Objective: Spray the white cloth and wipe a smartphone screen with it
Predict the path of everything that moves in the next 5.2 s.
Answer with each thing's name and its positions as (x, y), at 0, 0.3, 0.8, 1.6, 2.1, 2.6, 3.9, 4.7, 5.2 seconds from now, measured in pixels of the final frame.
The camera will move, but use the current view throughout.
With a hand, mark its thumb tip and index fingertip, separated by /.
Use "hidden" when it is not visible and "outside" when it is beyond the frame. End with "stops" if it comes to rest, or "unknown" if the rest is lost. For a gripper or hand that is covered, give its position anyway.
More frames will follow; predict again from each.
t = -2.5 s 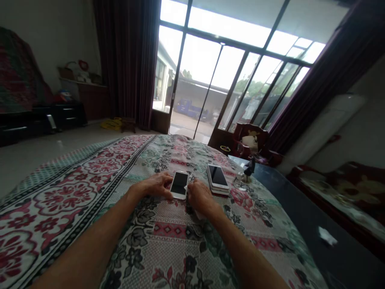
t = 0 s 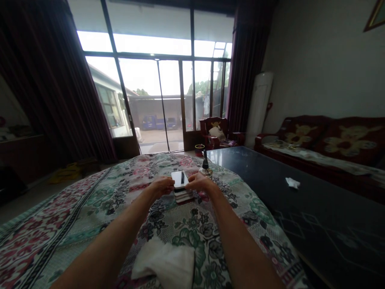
small white smartphone: (180, 180) (180, 180) (180, 179) (177, 179) (176, 179) (150, 185) (14, 255) (21, 253) (29, 244)
stack of large smartphones: (183, 193) (183, 193) (183, 192) (179, 190) (178, 189) (152, 197) (18, 274) (27, 270) (31, 262)
left hand: (177, 184)/(175, 182) (178, 185)/(176, 184) (179, 182)/(176, 186) (174, 183)/(174, 183) (175, 185)/(175, 182) (150, 192)/(152, 188) (7, 268)/(21, 255) (13, 266)/(26, 251) (20, 254)/(37, 241)
right hand: (189, 188)/(190, 188) (190, 190)/(191, 189) (186, 180)/(190, 189) (183, 181)/(183, 181) (182, 183)/(181, 182) (158, 190)/(157, 192) (30, 270)/(37, 262) outside/(43, 260) outside/(50, 252)

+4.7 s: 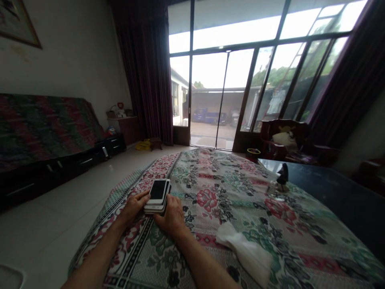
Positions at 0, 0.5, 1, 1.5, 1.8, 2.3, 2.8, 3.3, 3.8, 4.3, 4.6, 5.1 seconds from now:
white cloth: (247, 251) (247, 251) (247, 251) (247, 251) (247, 251) (247, 251) (247, 251) (247, 251) (241, 258) (233, 202) (230, 207) (229, 213)
left hand: (152, 195)/(153, 190) (156, 191)/(158, 187) (154, 185)/(156, 186) (156, 183)/(158, 184) (158, 184)/(161, 181) (157, 183)/(161, 180) (157, 184)/(159, 182) (181, 188)/(184, 185) (212, 236)/(208, 242) (229, 209)/(228, 207) (227, 195)/(226, 202) (224, 197)/(221, 200)
right hand: (158, 213)/(163, 199) (155, 211)/(164, 197) (160, 209)/(167, 193) (160, 210)/(167, 192) (160, 210)/(167, 193) (158, 210)/(167, 192) (159, 212)/(166, 194) (224, 215)/(220, 219) (246, 258)/(251, 258) (237, 200)/(234, 203) (235, 203)/(230, 203) (234, 208)/(229, 204)

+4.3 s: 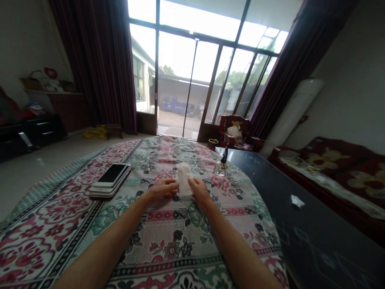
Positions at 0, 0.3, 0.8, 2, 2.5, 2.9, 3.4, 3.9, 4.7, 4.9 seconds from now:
white cloth: (184, 180) (182, 184) (180, 188) (179, 192) (181, 191) (178, 192) (178, 194) (179, 193) (176, 189) (176, 189)
left hand: (180, 185)/(181, 185) (180, 175)/(179, 181) (177, 177)/(175, 180) (182, 184)/(176, 187) (180, 182)/(179, 183) (177, 180)/(177, 182) (178, 182)/(179, 182) (174, 180)/(177, 181) (170, 178)/(172, 176) (170, 178)/(172, 176)
right hand: (188, 178)/(186, 181) (186, 180)/(183, 181) (184, 184)/(182, 182) (179, 187)/(179, 183) (183, 183)/(182, 179) (191, 179)/(190, 177) (185, 183)/(184, 186) (185, 182)/(185, 180) (217, 171)/(219, 167) (221, 164)/(227, 160)

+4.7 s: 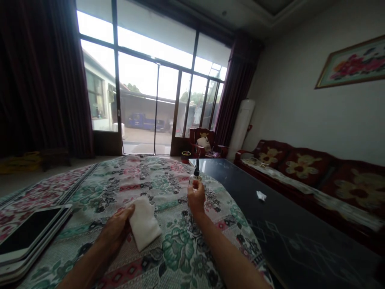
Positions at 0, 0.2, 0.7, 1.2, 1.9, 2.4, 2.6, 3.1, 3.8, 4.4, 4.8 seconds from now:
white cloth: (144, 223) (144, 223) (144, 220) (141, 219) (139, 212) (137, 209) (136, 208) (134, 207) (142, 212) (131, 204) (128, 202)
clear spray bottle with black nozzle: (196, 175) (196, 178) (186, 182) (176, 204) (167, 236) (172, 243) (176, 243) (182, 238) (172, 237) (176, 239) (180, 240)
left hand: (136, 209)/(138, 206) (136, 209)/(138, 206) (135, 207)/(138, 206) (132, 206)/(134, 205) (127, 204)/(129, 201) (123, 203)/(126, 199) (122, 203)/(123, 197) (119, 202)/(121, 198) (129, 204)/(134, 200) (114, 201)/(116, 195) (112, 201)/(115, 194)
right hand: (191, 186)/(193, 181) (194, 177)/(200, 172) (185, 176)/(185, 176) (171, 194)/(173, 194) (158, 224)/(150, 219) (162, 234)/(154, 235) (165, 239)/(158, 238) (169, 232)/(165, 231) (162, 229)/(155, 223) (164, 232)/(160, 229) (168, 233)/(166, 232)

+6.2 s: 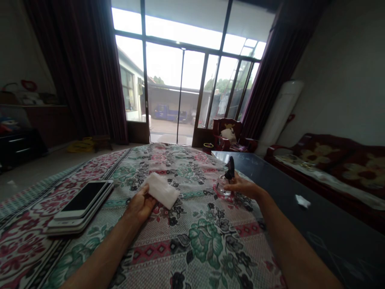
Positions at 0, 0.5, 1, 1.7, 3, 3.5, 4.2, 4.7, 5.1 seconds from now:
small white smartphone: (83, 198) (83, 198) (83, 198) (83, 198) (83, 198) (83, 198) (94, 191) (146, 197) (159, 199)
white cloth: (162, 190) (163, 191) (164, 192) (164, 193) (173, 210) (182, 202) (182, 203) (184, 201) (190, 199)
clear spray bottle with black nozzle: (226, 183) (222, 178) (221, 172) stops
left hand: (148, 186)/(150, 180) (149, 187)/(152, 181) (149, 187)/(152, 181) (150, 186)/(153, 181) (168, 193)/(172, 192) (133, 181)/(134, 174) (100, 196)/(97, 189) (147, 202)/(148, 194) (164, 201)/(161, 186)
right hand: (223, 186)/(222, 172) (217, 178)/(222, 171) (216, 180)/(223, 172) (216, 182)/(228, 175) (179, 200)/(175, 198) (190, 189)/(192, 183) (190, 190)/(191, 185) (192, 194)/(192, 185) (199, 188)/(198, 181)

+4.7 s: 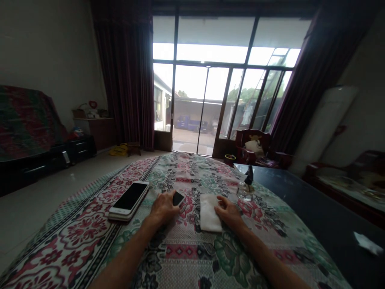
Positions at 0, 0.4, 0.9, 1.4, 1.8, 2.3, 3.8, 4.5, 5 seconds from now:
small white smartphone: (175, 201) (187, 205) (185, 209) (192, 209) stops
white cloth: (210, 212) (215, 210) (216, 205) (216, 205) (216, 205) (215, 212) (221, 218) (205, 192) (195, 204)
left hand: (176, 206)/(177, 199) (191, 208)/(188, 194) (178, 220)/(174, 218) (190, 225)/(186, 219) (192, 224)/(188, 217) (189, 227)/(188, 206) (196, 227)/(190, 200) (191, 227)/(190, 202) (196, 222)/(188, 200)
right hand: (217, 206)/(216, 197) (224, 201)/(223, 194) (191, 228)/(192, 209) (197, 228)/(196, 211) (199, 225)/(198, 208) (223, 201)/(225, 209) (213, 208)/(215, 208) (213, 196)/(206, 188) (199, 211)/(194, 204)

